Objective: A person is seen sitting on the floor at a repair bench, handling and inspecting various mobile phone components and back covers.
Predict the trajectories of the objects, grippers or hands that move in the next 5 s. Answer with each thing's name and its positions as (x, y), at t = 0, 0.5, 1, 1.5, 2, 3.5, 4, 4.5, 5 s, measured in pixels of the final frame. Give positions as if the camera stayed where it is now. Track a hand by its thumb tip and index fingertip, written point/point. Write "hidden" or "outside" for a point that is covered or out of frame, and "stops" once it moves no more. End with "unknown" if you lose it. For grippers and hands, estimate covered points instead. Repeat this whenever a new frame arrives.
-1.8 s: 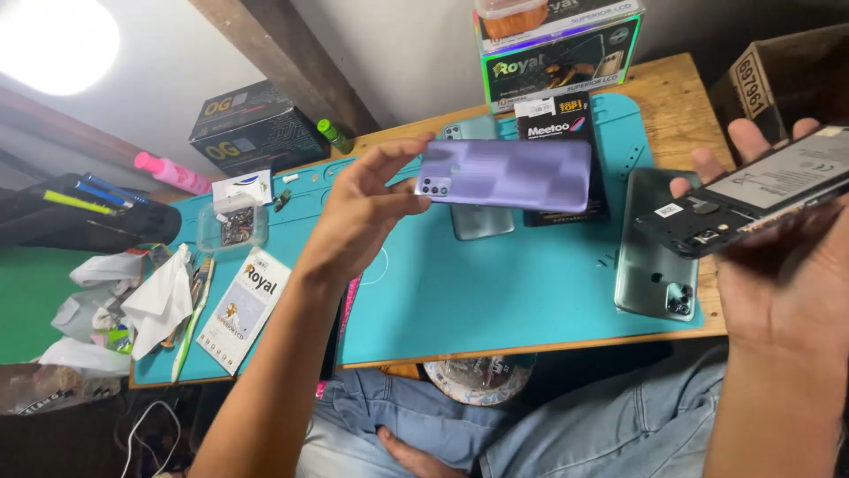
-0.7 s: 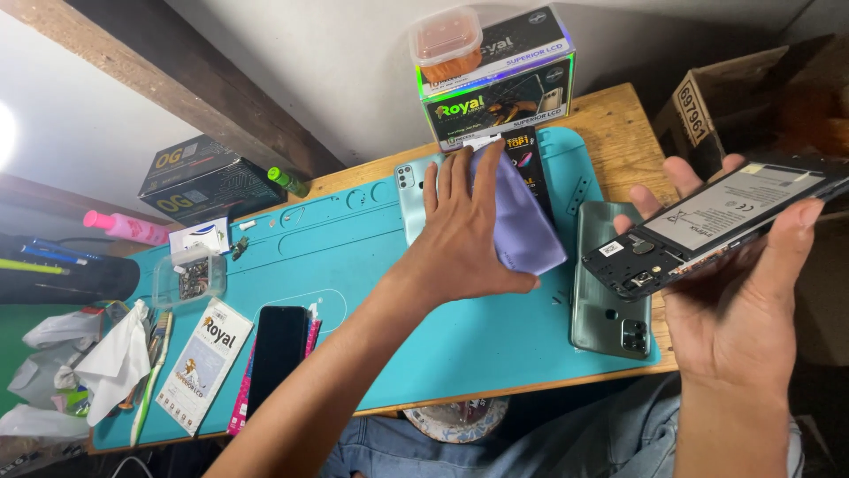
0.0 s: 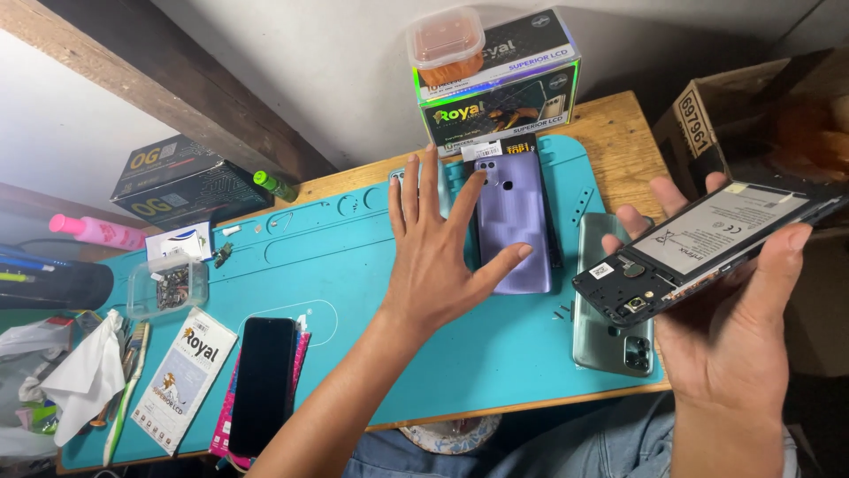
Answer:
black phone with exposed battery: (700, 248) (662, 256) (433, 342) (397, 391) (414, 369) (405, 380) (402, 381) stops
left hand: (528, 248)/(488, 171) (467, 241)/(449, 202) (338, 353)/(376, 317) (343, 342)/(361, 323) (367, 353)/(370, 326) (347, 384)/(354, 304) stops
right hand: (806, 242)/(713, 181) (757, 247)/(667, 180) (433, 404)/(464, 279) (391, 398)/(399, 346) (415, 357)/(427, 311) (411, 349)/(390, 314) (412, 352)/(393, 317) (414, 359)/(396, 317) (409, 360)/(392, 319)

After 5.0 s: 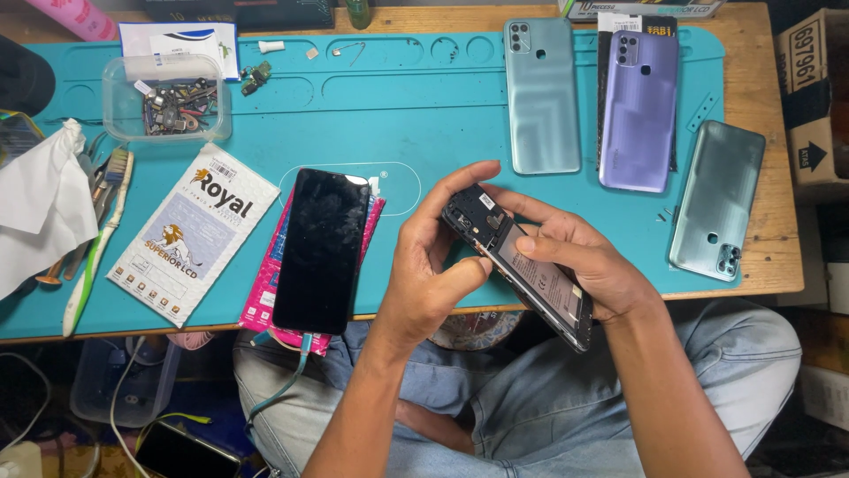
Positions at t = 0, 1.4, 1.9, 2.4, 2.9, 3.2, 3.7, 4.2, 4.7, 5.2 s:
black phone with exposed battery: (519, 267) (518, 268) (516, 266) (493, 234) (494, 237) (485, 255) (492, 254) (493, 251) (491, 254) (489, 274)
left hand: (479, 267)/(492, 171) (472, 261)/(488, 170) (468, 257)/(484, 155) (487, 225)/(491, 181) (482, 226)/(497, 206) (458, 206)/(479, 211) (473, 208)/(496, 220) (461, 218)/(491, 222) (456, 212)/(482, 225) (455, 203)/(478, 221)
right hand: (525, 246)/(489, 203) (527, 248)/(490, 203) (527, 246)/(493, 195) (522, 248)/(515, 161) (524, 250)/(508, 167) (517, 269)/(493, 187) (521, 264)/(501, 184) (523, 256)/(503, 182) (522, 261)/(498, 187) (519, 278)/(486, 202)

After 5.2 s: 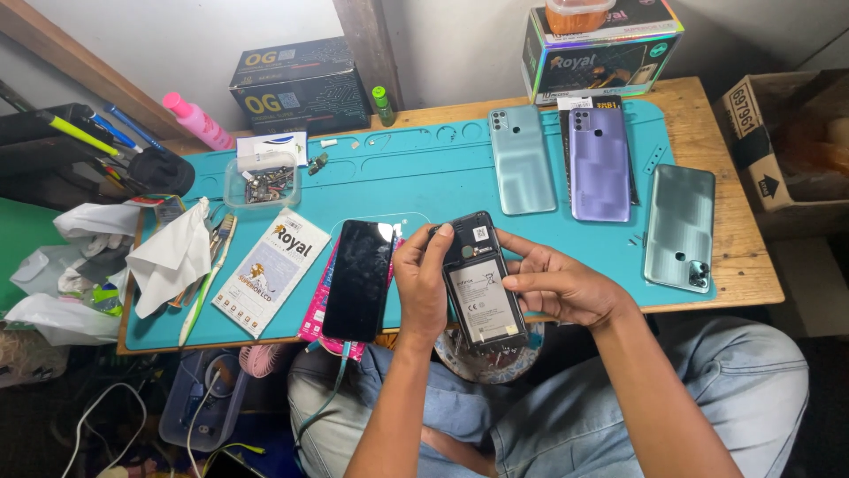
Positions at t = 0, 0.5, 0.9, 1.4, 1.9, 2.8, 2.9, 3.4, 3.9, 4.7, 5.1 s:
black phone with exposed battery: (482, 281) (496, 236) (488, 227) (471, 227) (474, 232) (484, 237) (476, 233) (458, 226) (443, 217) (448, 221) (460, 224)
light blue phone: (523, 159) (523, 159) (523, 159) (523, 159) (523, 159) (523, 159) (523, 159) (521, 157) (529, 205) (527, 221) (533, 225)
left hand: (449, 227)/(468, 240) (489, 243)/(489, 234) (477, 233)/(485, 223) (457, 231)/(469, 225) (461, 235)/(475, 232) (470, 238)/(483, 239) (464, 235)/(476, 235) (443, 230)/(455, 226) (425, 227)/(435, 221) (428, 228)/(437, 223) (440, 231)/(451, 225)
right hand: (505, 283)/(478, 231) (518, 242)/(510, 189) (518, 242)/(504, 205) (587, 199)/(606, 171) (571, 202)/(618, 153) (587, 213)/(628, 165) (582, 211)/(623, 163) (499, 194)/(534, 145) (529, 237)/(539, 185) (538, 251)/(536, 207) (533, 256)/(542, 197)

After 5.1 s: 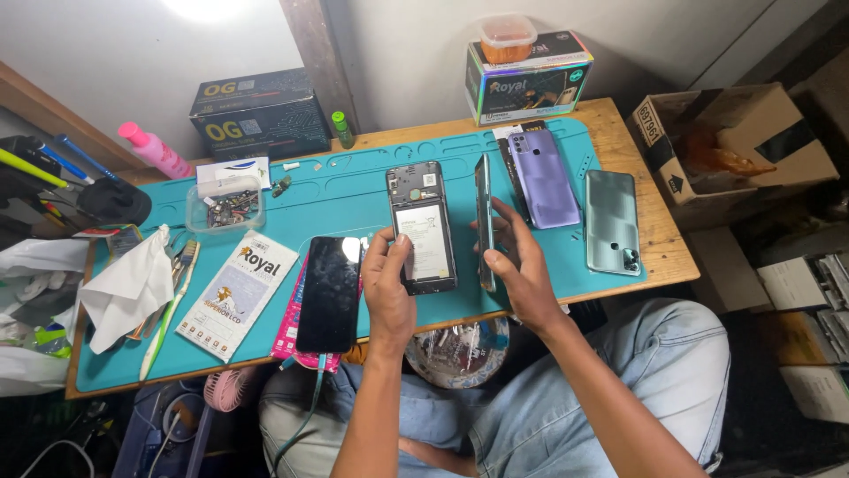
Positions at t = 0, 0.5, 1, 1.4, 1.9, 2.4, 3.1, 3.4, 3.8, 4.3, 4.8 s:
purple phone back cover: (544, 178) (544, 178) (544, 178) (544, 178) (544, 178) (544, 178) (543, 178) (548, 175) (618, 188) (637, 226) (569, 271)
black phone with exposed battery: (421, 228) (438, 236) (433, 237) (429, 234) (421, 232) (414, 230) (422, 230) (435, 233) (515, 192) (531, 174) (527, 178)
light blue phone: (484, 223) (478, 229) (472, 233) (471, 235) (472, 233) (486, 193) (465, 175) stops
left hand: (402, 236)/(412, 231) (420, 241)/(432, 234) (433, 251)/(429, 235) (428, 247)/(423, 228) (420, 243)/(415, 228) (411, 242)/(406, 230) (419, 243)/(413, 231) (435, 245)/(429, 232) (512, 199)/(512, 193) (522, 185)/(504, 196) (503, 206)/(490, 193)
right hand: (487, 249)/(490, 199) (487, 258)/(491, 205) (479, 263)/(482, 210) (480, 265)/(483, 211) (472, 265)/(481, 209) (475, 229)/(500, 186) (522, 195)/(563, 156) (532, 199)/(567, 155) (590, 213)/(645, 143) (623, 256)/(662, 184) (608, 272)/(530, 265)

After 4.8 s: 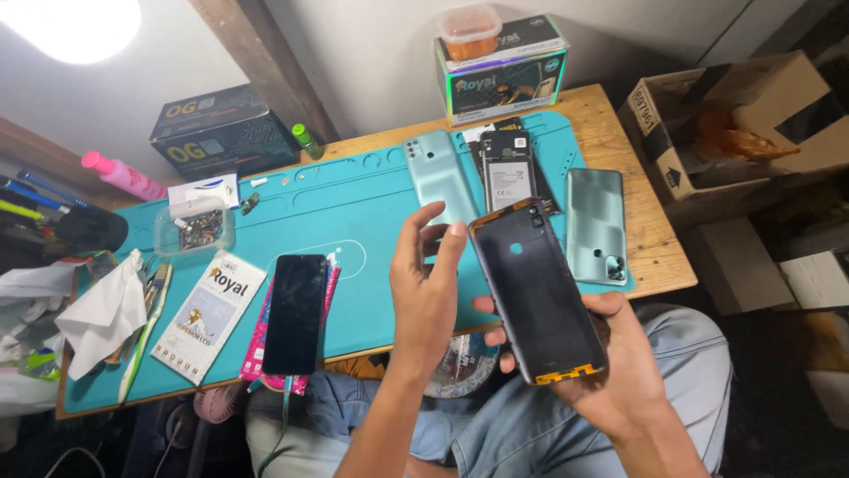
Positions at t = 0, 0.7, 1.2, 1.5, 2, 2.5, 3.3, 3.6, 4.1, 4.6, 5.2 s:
purple phone back cover: (537, 292) (435, 360) (423, 368) (427, 375) (422, 382) (422, 384) (439, 339) (440, 343) (447, 348) (446, 350) (471, 309)
left hand: (456, 227)/(451, 209) (428, 321)/(388, 303) (426, 324)/(381, 304) (439, 335)/(395, 306) (435, 338)/(396, 314) (439, 336)/(401, 317) (425, 373)/(438, 327) (411, 368)/(444, 326) (405, 374)/(449, 337) (393, 372)/(451, 351) (440, 368)/(453, 319)
right hand: (578, 295)/(496, 285) (490, 359)/(442, 382) (462, 369)/(453, 320) (457, 359)/(450, 298) (457, 362)/(447, 309) (464, 363)/(448, 316) (473, 325)/(485, 287) (477, 330)/(485, 279) (482, 318)/(492, 277) (494, 331)/(502, 285) (486, 293)/(497, 249)

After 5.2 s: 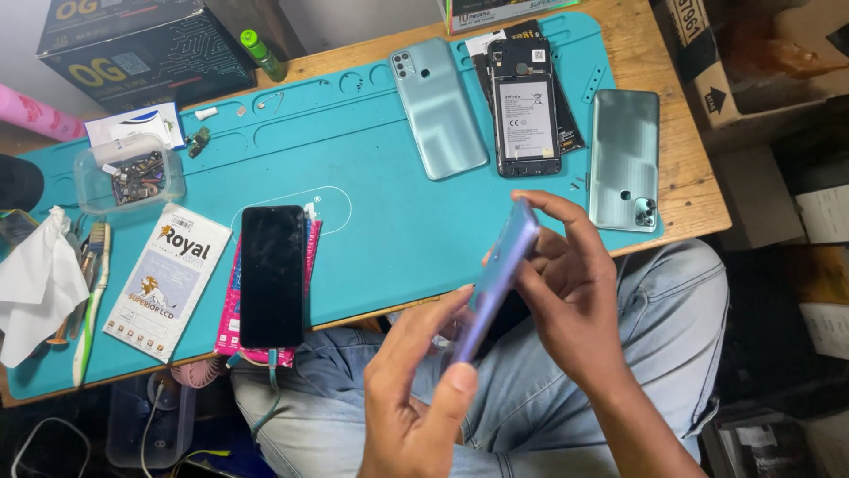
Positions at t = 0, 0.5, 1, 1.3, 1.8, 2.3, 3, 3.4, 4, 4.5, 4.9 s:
purple phone back cover: (496, 281) (502, 291) (502, 279) (506, 279) (512, 301) (454, 325) (451, 344) (452, 340) stops
left hand: (465, 365)/(471, 293) (517, 342)/(449, 293) (504, 326)/(450, 292) (508, 326)/(453, 291) (517, 373)/(463, 298) (395, 364)/(467, 326) (390, 384)/(475, 350) (388, 378)/(477, 347) (389, 368)/(471, 337) (392, 375)/(474, 345) (389, 372)/(464, 342)
right hand: (507, 255)/(521, 199) (521, 231)/(513, 202) (527, 228)/(521, 202) (528, 229)/(522, 200) (519, 246)/(515, 201) (506, 284)/(469, 244) (505, 304)/(476, 268) (505, 302)/(479, 268) (513, 304)/(480, 259) (486, 327)/(499, 254) (486, 324)/(496, 246)

